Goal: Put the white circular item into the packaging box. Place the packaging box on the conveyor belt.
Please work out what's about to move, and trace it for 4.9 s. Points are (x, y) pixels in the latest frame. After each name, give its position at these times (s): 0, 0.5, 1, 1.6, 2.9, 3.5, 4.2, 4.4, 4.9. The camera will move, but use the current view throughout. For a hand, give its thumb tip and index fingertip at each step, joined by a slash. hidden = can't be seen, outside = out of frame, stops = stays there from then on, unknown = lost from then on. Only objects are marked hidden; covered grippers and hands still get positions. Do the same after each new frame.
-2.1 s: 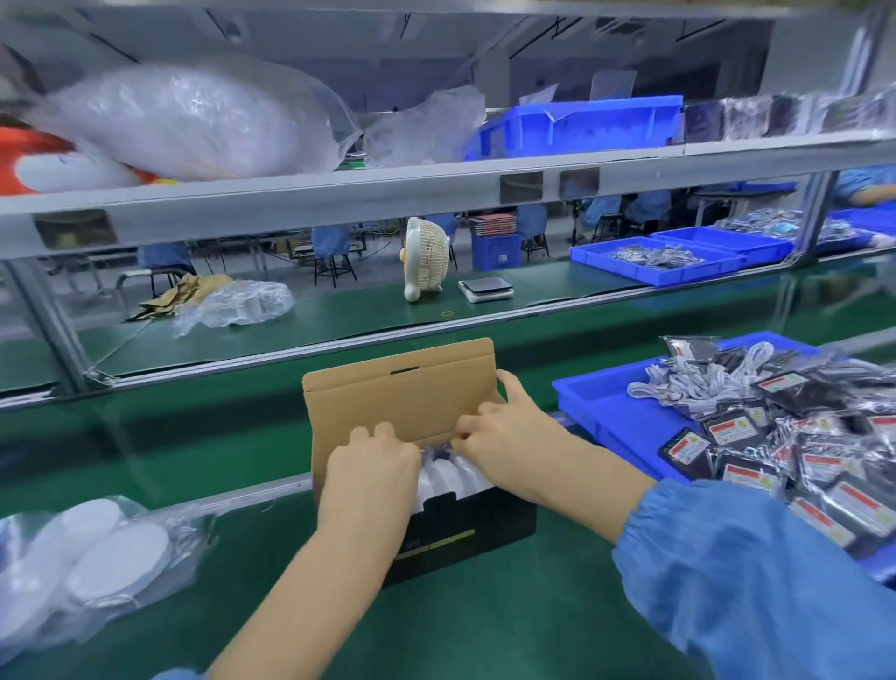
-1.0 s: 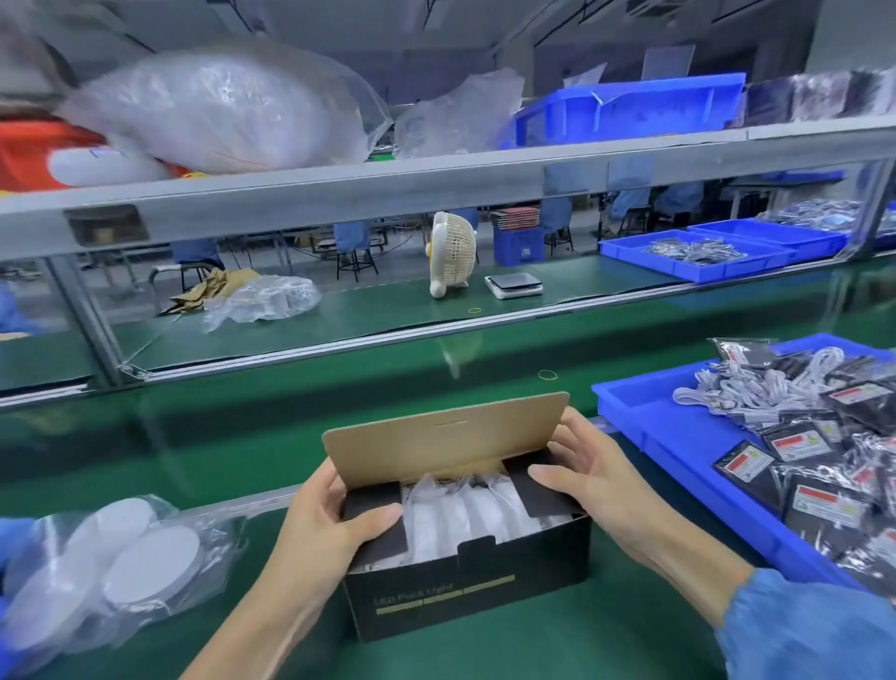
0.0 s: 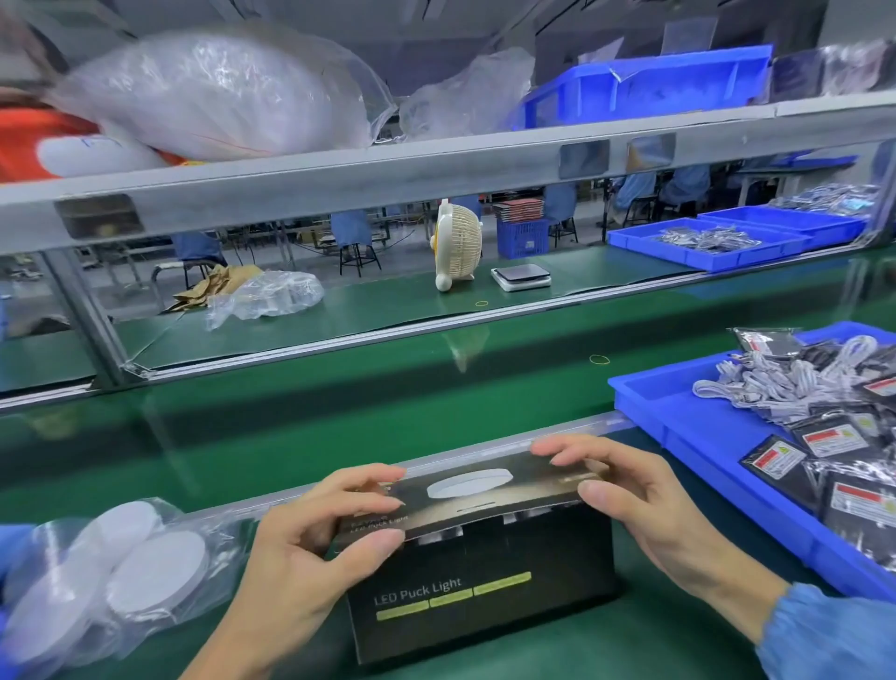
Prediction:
black LED puck light box: (476, 554) (487, 556) (454, 544) (424, 553) (606, 351) stops
left hand: (402, 539)/(405, 511) (403, 511)/(411, 505) (417, 565)/(428, 557) (420, 569)/(426, 552) (414, 586)/(437, 498) (307, 540)/(335, 515) (298, 678)/(296, 642) outside outside
right hand: (572, 486)/(549, 467) (567, 482)/(546, 467) (488, 547)/(484, 526) (480, 545)/(473, 524) (410, 552)/(393, 551) (404, 551)/(393, 556) (415, 544)/(402, 549) (415, 545)/(403, 549) (412, 550)/(401, 557)

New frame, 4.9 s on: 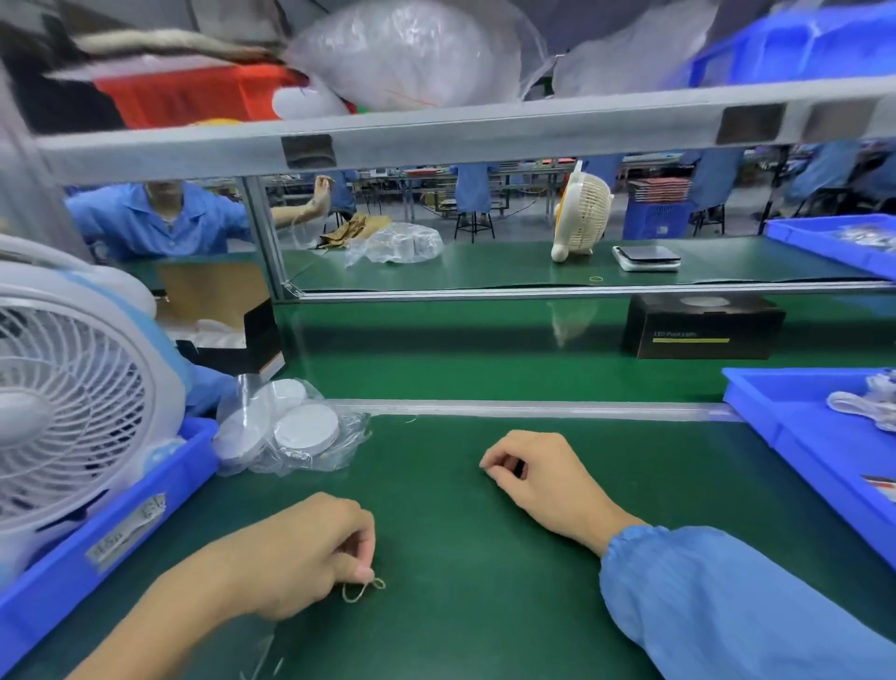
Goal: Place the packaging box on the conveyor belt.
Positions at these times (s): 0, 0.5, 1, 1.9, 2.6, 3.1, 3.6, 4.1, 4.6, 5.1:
black LED puck light box: (217, 322) (217, 322) (217, 322) (217, 322) (217, 322) (342, 327) (403, 331) (565, 388) (560, 382) (549, 381)
yellow rubber band: (361, 587) (465, 441) (467, 444) (459, 451) (398, 428) hidden hidden hidden hidden hidden
black packet with red and white label: outside outside outside outside outside outside outside outside outside (543, 329)
left hand: (372, 568)/(354, 573) (457, 429)/(455, 420) (470, 432)/(452, 421) (444, 414)/(474, 430) (397, 417)/(420, 425) (396, 431)/(402, 396) (434, 429)/(433, 383) (573, 481)/(551, 380) (581, 474)/(545, 389) (580, 479)/(539, 417)
right hand: (494, 467)/(484, 469) (478, 442)/(469, 447) (478, 437)/(471, 441) (484, 454)/(467, 450) (480, 453)/(467, 451) (411, 366)/(389, 342) (439, 362)/(453, 358) (804, 350)/(795, 343) (893, 526)/(881, 476) (557, 327)/(522, 297)

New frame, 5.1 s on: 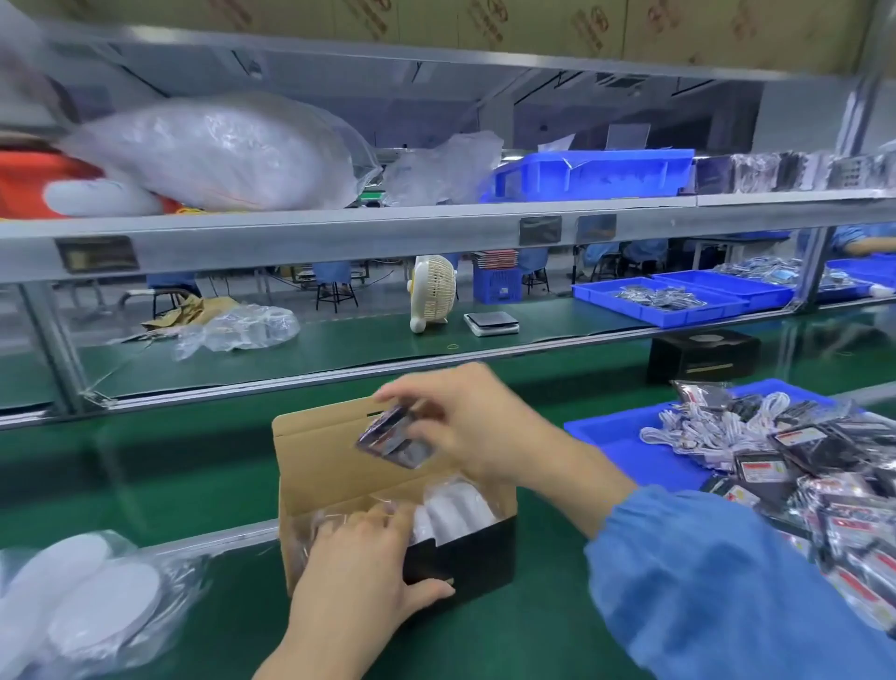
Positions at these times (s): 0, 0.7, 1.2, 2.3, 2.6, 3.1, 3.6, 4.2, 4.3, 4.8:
black LED puck light box: (399, 512) (392, 506) (403, 513) (392, 511) (395, 510) (404, 509) (417, 500) (410, 504) (412, 506) (401, 501)
black packet with red and white label: (736, 498) (736, 498) (726, 506) (415, 481) (420, 499) hidden hidden hidden hidden hidden
coiled white cable: hidden hidden hidden (661, 442) (661, 442) (661, 442) (654, 434) (578, 373) (480, 425) (486, 425)
left hand: (458, 579)/(412, 514) (450, 621)/(398, 569) (459, 561)/(408, 487) (452, 567)/(397, 511) (457, 565)/(401, 510) (457, 569)/(407, 504) (466, 580)/(414, 494) (433, 550)/(404, 509) (427, 555)/(406, 507) (452, 529)/(423, 499)
right hand: (412, 425)/(374, 398) (380, 483)/(352, 492) (697, 515)/(703, 483) (447, 450)/(399, 459) (439, 456)/(411, 466) (443, 485)/(413, 500) (668, 441)/(651, 431) (565, 350)/(566, 343) (463, 407)/(468, 400) (485, 426)/(483, 412)

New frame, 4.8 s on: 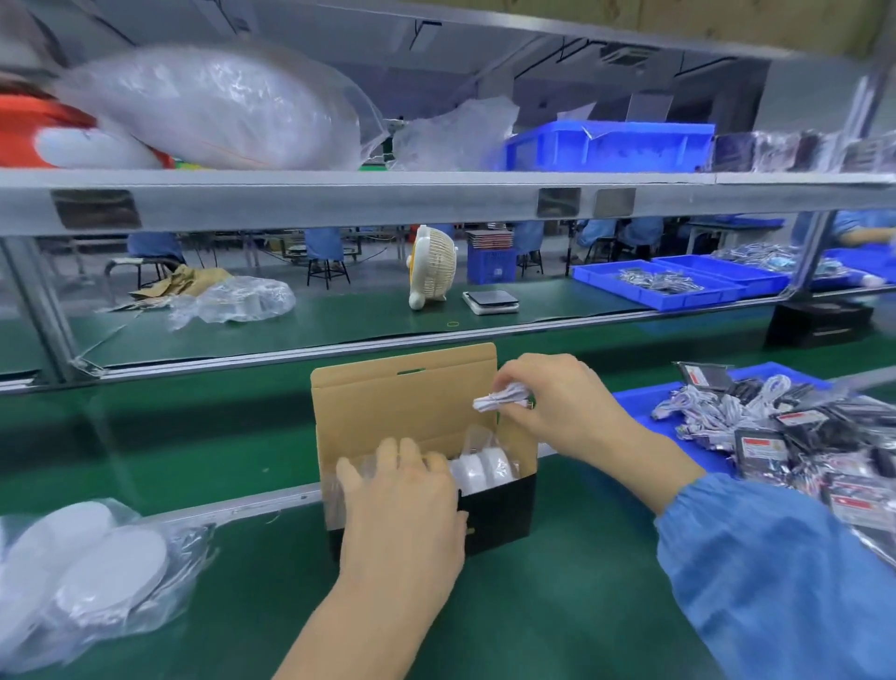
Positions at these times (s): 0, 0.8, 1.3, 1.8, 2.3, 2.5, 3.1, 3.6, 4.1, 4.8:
black LED puck light box: (427, 470) (441, 487) stops
coiled white cable: (503, 398) (503, 405) (502, 410) (495, 419) (396, 434) (414, 429) (418, 441) (422, 435) stops
white puck light in plastic wrap: (375, 501) (375, 501) (375, 501) (375, 501) (375, 501) (373, 504) (368, 511) (375, 508) (377, 465) hidden
left hand: (465, 501)/(435, 471) (389, 430)/(411, 426) (341, 459)/(353, 465) (375, 465)/(364, 458) (341, 457)/(333, 458) (352, 493)/(338, 495) (349, 502)/(366, 500) (337, 491)/(351, 495) (326, 431)/(342, 428) (379, 451)/(370, 425)
right hand: (497, 400)/(495, 387) (511, 406)/(492, 397) (511, 411)/(490, 404) (507, 419)/(484, 412) (396, 430)/(393, 436) (412, 422)/(412, 426) (415, 435)/(416, 435) (421, 429)/(421, 432) (421, 428)/(421, 434) (413, 433)/(425, 429)

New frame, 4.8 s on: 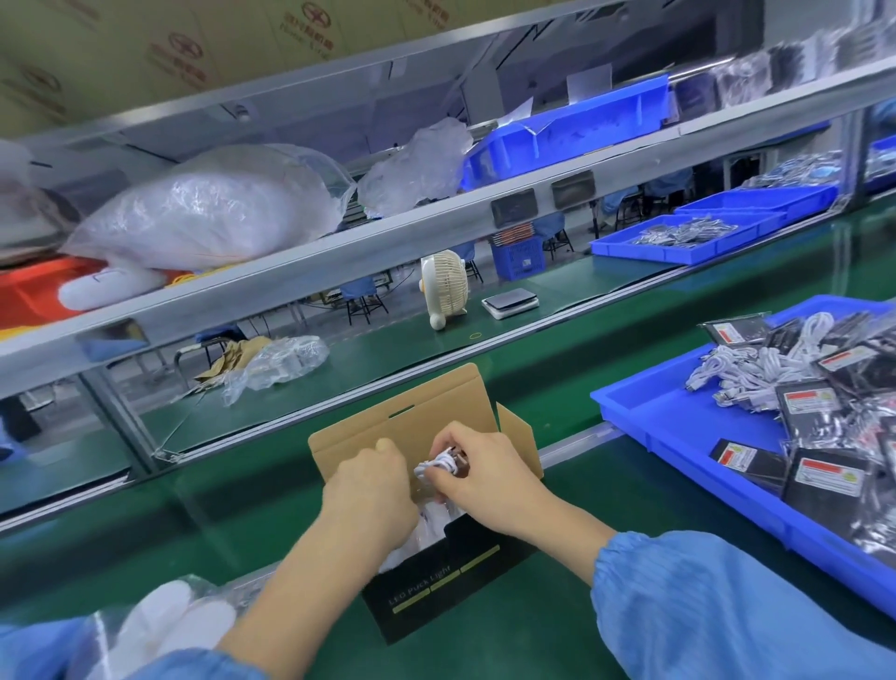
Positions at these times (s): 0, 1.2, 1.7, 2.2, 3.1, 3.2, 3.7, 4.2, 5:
black LED puck light box: (434, 526) (438, 489) (416, 500) (459, 518) (464, 524) (464, 525) (461, 550) (459, 551) (452, 556)
coiled white cable: (440, 464) (371, 519) (377, 570) (376, 567) hidden hidden hidden hidden hidden
left hand: (397, 490)/(384, 467) outside/(439, 594) (415, 593)/(460, 585) (350, 510)/(360, 496) (403, 542)/(384, 502) (402, 544)/(386, 505) (381, 549)/(397, 534) (391, 561)/(398, 537) (370, 550)/(371, 515)
right hand: (422, 467)/(433, 461) (365, 513)/(352, 488) (365, 541)/(354, 558) (454, 399)/(441, 377) (503, 488)/(485, 431) (506, 491)/(486, 433) (514, 461)/(499, 468) (510, 476)/(498, 468) (491, 483)/(487, 453)

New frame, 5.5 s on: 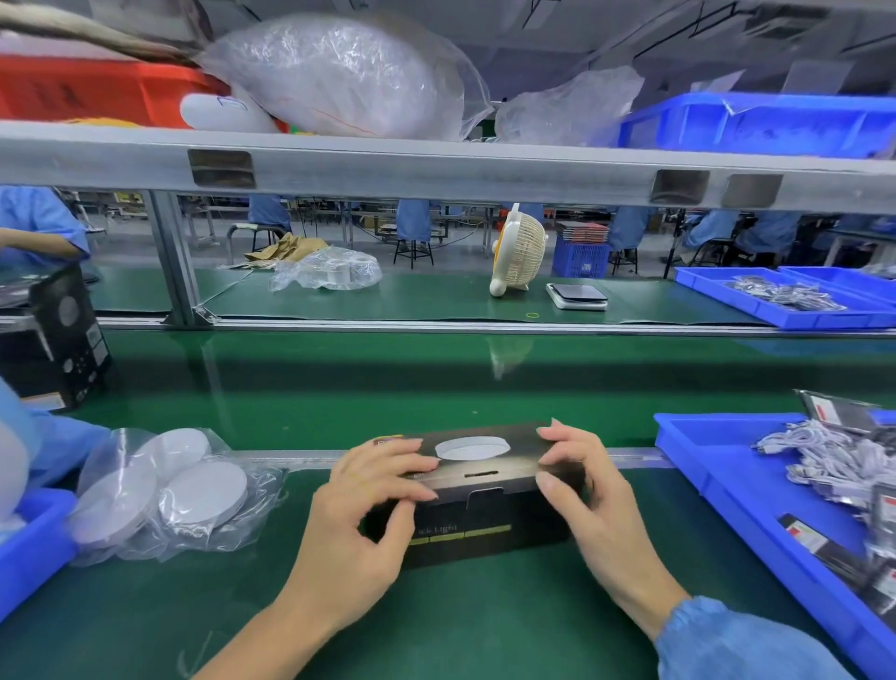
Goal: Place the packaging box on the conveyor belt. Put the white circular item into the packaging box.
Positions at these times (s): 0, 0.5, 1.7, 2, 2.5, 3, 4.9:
black LED puck light box: (479, 494) (465, 487) (467, 491) (473, 497) (476, 500) (480, 498) (559, 368)
black LED puck light box: (53, 341) (53, 341) (53, 341) (53, 341) (53, 341) (53, 341) (334, 363)
left hand: (417, 492)/(436, 489) (425, 490)/(424, 458) (425, 501)/(440, 470) (435, 512)/(449, 482) (436, 516)/(451, 485) (437, 508)/(419, 447) (317, 378)/(309, 372)
right hand: (534, 481)/(538, 474) (536, 469)/(522, 450) (513, 486)/(517, 459) (495, 503)/(495, 478) (481, 508)/(493, 506) (487, 518)/(460, 447) (524, 411)/(515, 402)

